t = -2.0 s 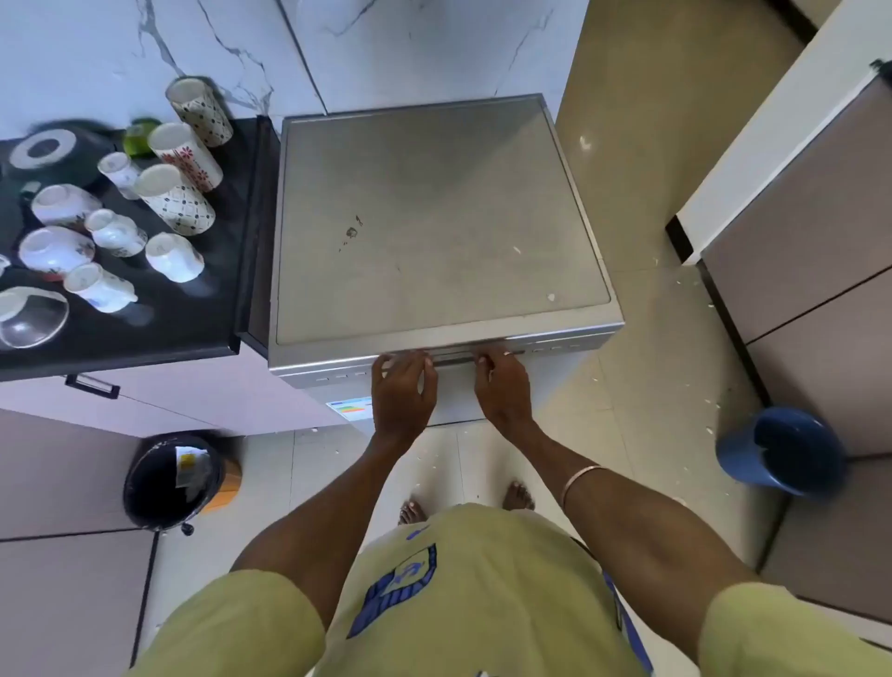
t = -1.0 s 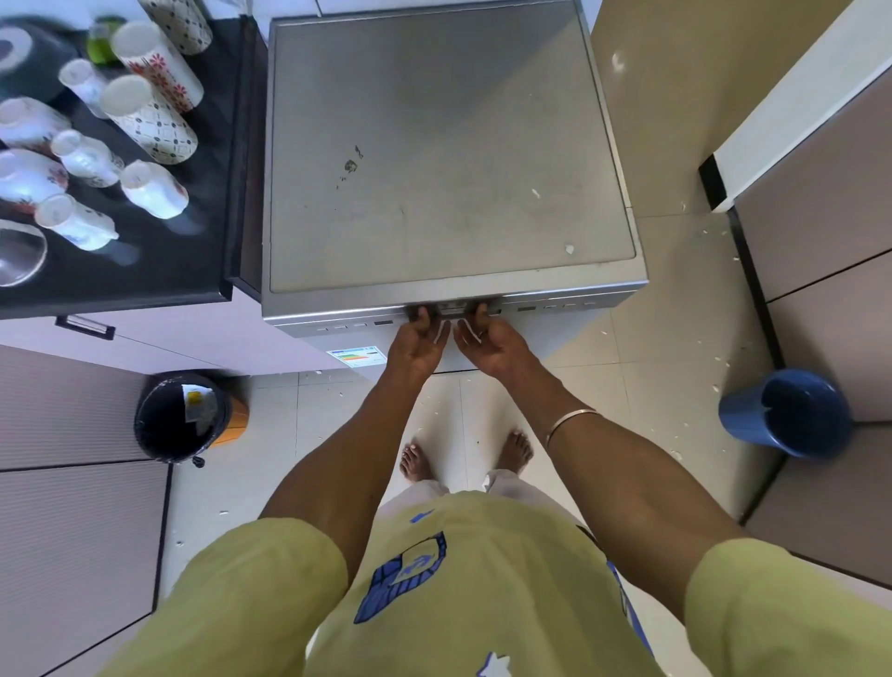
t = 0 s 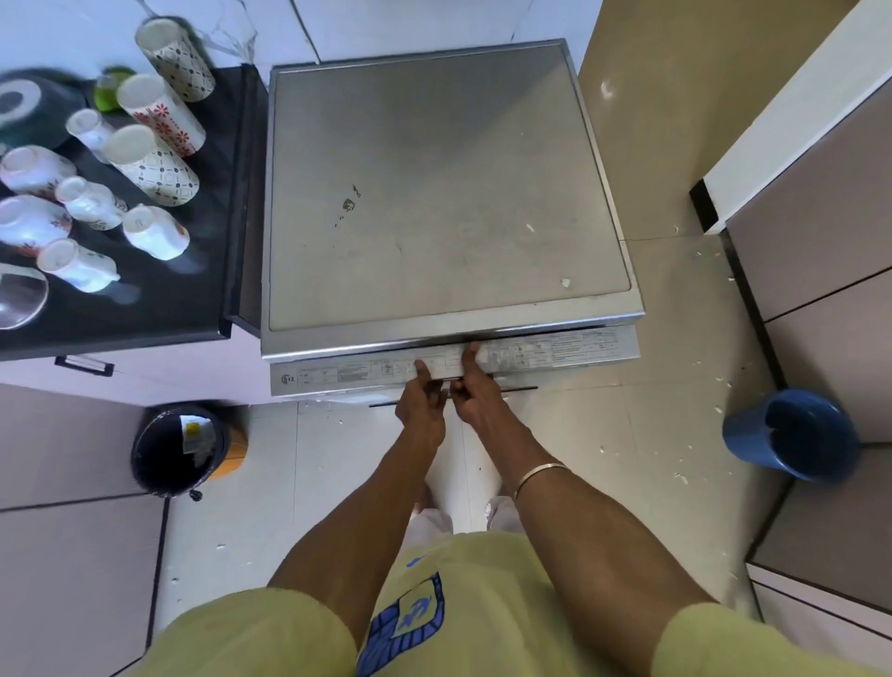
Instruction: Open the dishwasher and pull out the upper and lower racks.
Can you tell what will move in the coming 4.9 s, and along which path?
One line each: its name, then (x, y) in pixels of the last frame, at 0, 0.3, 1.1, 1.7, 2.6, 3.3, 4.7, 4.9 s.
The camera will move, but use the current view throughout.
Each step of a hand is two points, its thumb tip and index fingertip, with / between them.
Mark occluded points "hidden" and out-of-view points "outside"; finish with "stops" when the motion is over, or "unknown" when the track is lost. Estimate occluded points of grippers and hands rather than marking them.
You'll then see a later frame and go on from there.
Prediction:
stainless steel dishwasher door: (454, 374) (457, 375) (460, 390) (466, 451) (472, 493) stops
left hand: (430, 358)/(432, 373) (425, 364)/(427, 380) (401, 419)/(391, 398) (414, 514)/(404, 501) (420, 654)/(427, 614) (434, 639)/(436, 602) (438, 619)/(434, 589) (429, 634)/(421, 608)
right hand: (466, 338)/(452, 354) (466, 352)/(467, 371) (494, 411)/(512, 378) (536, 529)/(522, 479) (529, 662)/(519, 609) (516, 631)/(508, 594) (511, 623)/(515, 587) (517, 643)/(524, 605)

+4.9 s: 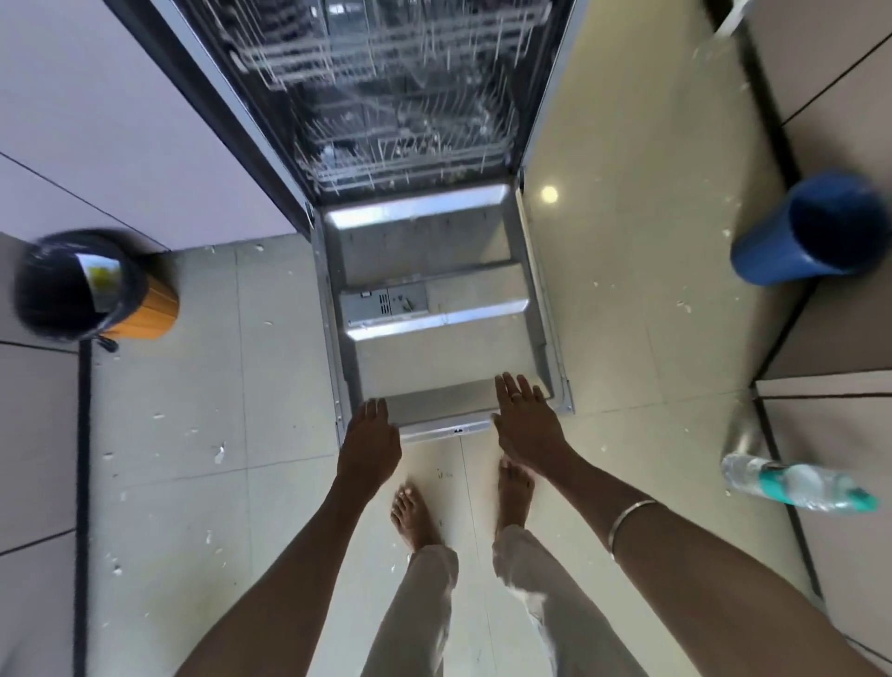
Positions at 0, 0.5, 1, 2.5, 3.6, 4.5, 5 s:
upper wire dishwasher rack: (390, 31) (390, 31) (390, 31) (395, 41) (414, 146) (425, 198) (430, 182)
left hand: (391, 427)/(380, 405) (356, 372)/(336, 332) (333, 234)/(319, 198) (345, 94)/(354, 100) (358, 301)/(385, 284) (375, 362)/(395, 351) (368, 315)/(367, 317)
right hand: (502, 432)/(509, 393) (470, 370)/(490, 315) (455, 224)/(478, 178) (467, 79)/(455, 79) (502, 265)/(486, 266) (508, 323)/(502, 319) (511, 292)/(510, 296)

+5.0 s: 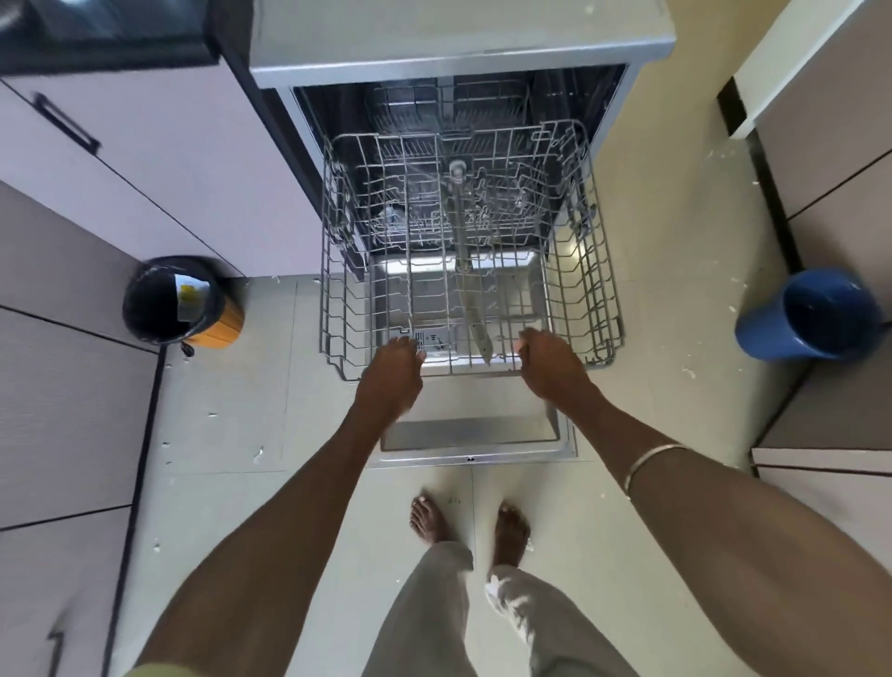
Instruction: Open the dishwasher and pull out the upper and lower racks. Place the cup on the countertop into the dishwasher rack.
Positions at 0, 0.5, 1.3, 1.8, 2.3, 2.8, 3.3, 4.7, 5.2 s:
small white cup with blue motif: outside outside outside outside outside outside outside (352, 110) (366, 167)
small white ceramic cup: outside outside outside outside outside outside outside (418, 146) (387, 228)
left hand: (419, 352)/(416, 353) (344, 288)/(343, 281) (175, 217)/(169, 203) (33, 136)/(38, 119) outside outside outside (324, 118)/(355, 90) (347, 170)/(367, 150)
right hand: (527, 346)/(526, 349) (456, 285)/(474, 283) (264, 179)/(297, 161) (98, 105)/(156, 90) (50, 2)/outside outside outside (372, 140)/(427, 118) (351, 220)/(401, 213)

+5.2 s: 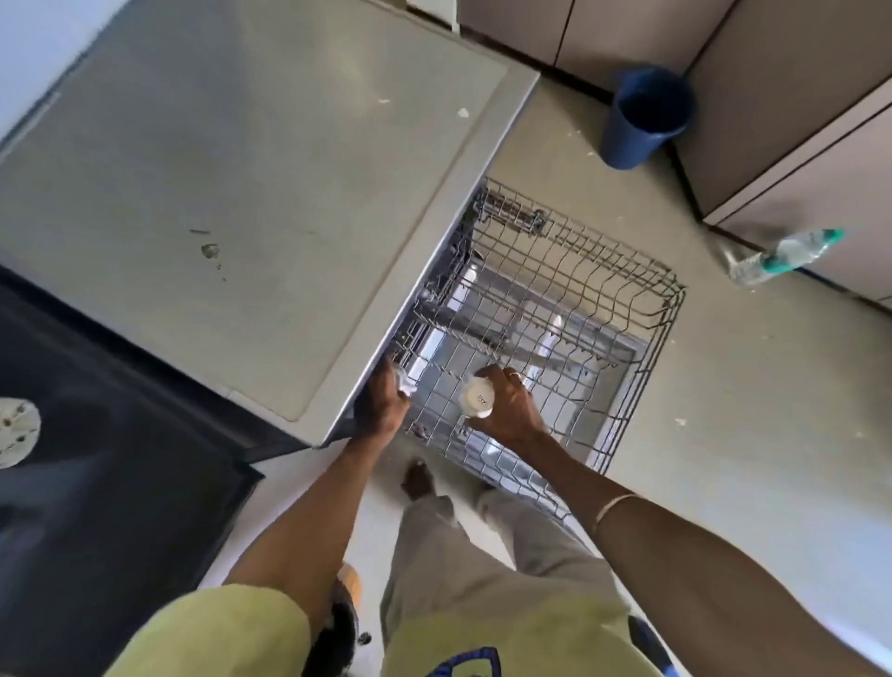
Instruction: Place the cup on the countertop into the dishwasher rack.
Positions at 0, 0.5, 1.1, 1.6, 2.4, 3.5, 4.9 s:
small white cup with blue motif: (400, 380) (396, 379) (394, 377) (381, 378) stops
small white ceramic cup: (477, 396) (438, 399) (426, 405) stops
small white patterned cup: outside outside outside outside outside outside (556, 418)
small white cup with gray pattern: outside outside outside outside outside outside (496, 445)
left hand: (403, 402)/(391, 370) (405, 395)/(381, 351) (389, 396)/(386, 369) (421, 369)/(423, 357) (97, 467)/(85, 434) outside (495, 450)/(491, 398)
right hand: (466, 428)/(481, 378) (433, 419)/(437, 380) (464, 419)/(450, 378) (471, 342)/(449, 312) (159, 381)/(131, 352) outside (549, 461)/(548, 397)

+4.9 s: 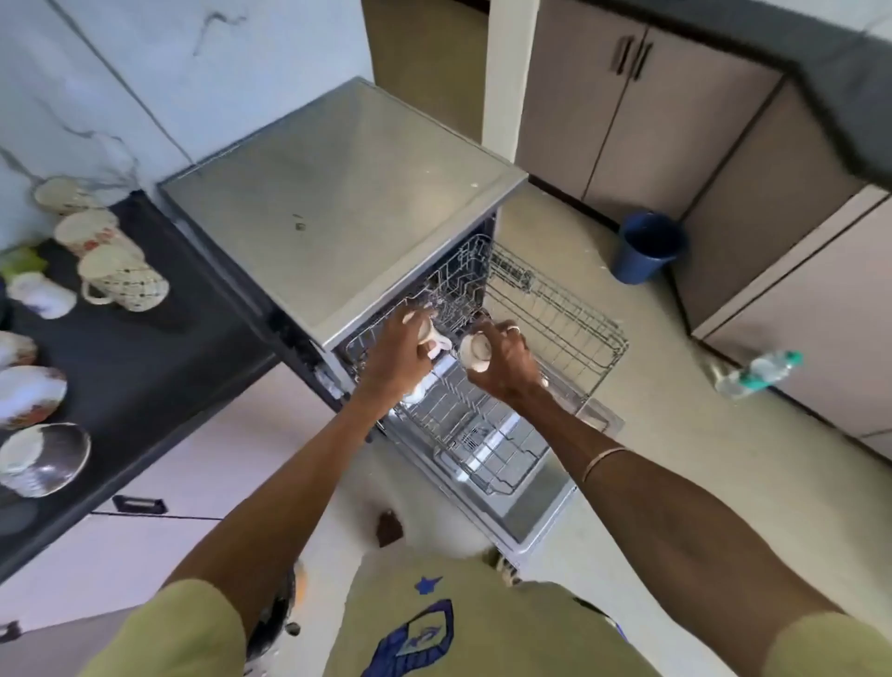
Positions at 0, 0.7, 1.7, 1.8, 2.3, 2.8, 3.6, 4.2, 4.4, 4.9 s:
small white patterned cup: (477, 352) (475, 417) (455, 434) stops
small white cup with gray pattern: (426, 335) (439, 397) (430, 414) (424, 407) stops
small white tapered cup: (42, 295) (42, 295) (42, 295) (42, 295) (42, 295) (42, 295) (42, 295) (28, 306) (23, 310) outside
left hand: (428, 348)/(432, 312) (440, 414)/(445, 384) (428, 403)/(430, 398) (426, 402)/(431, 394) (390, 385)/(405, 369) (262, 372)/(268, 360) outside outside outside outside
right hand: (465, 376)/(472, 332) (458, 432)/(483, 401) (466, 442)/(465, 413) (470, 446)/(469, 415) (471, 395)/(459, 367) (355, 357)/(333, 333) (26, 403)/outside (8, 310)/outside (6, 308)/outside outside

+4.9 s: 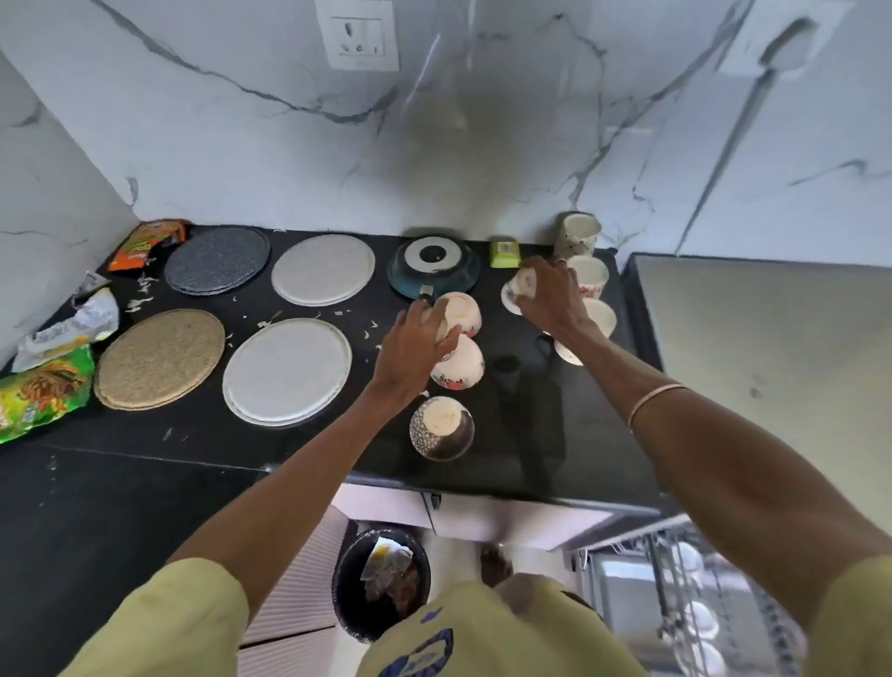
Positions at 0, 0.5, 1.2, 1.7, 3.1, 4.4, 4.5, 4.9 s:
small white teacup: (443, 332) (675, 483) outside outside (760, 569) (769, 587) stops
small white tapered cup: (520, 290) (759, 441) outside outside outside stops
left hand: (454, 333)/(442, 305) (679, 477)/(679, 430) outside outside (769, 591)/(771, 562) (787, 673)/(801, 645) (780, 669)/(788, 643) (652, 579)/(653, 554)
right hand: (515, 296)/(526, 268) (735, 448)/(770, 425) outside outside outside outside outside outside/(787, 650)

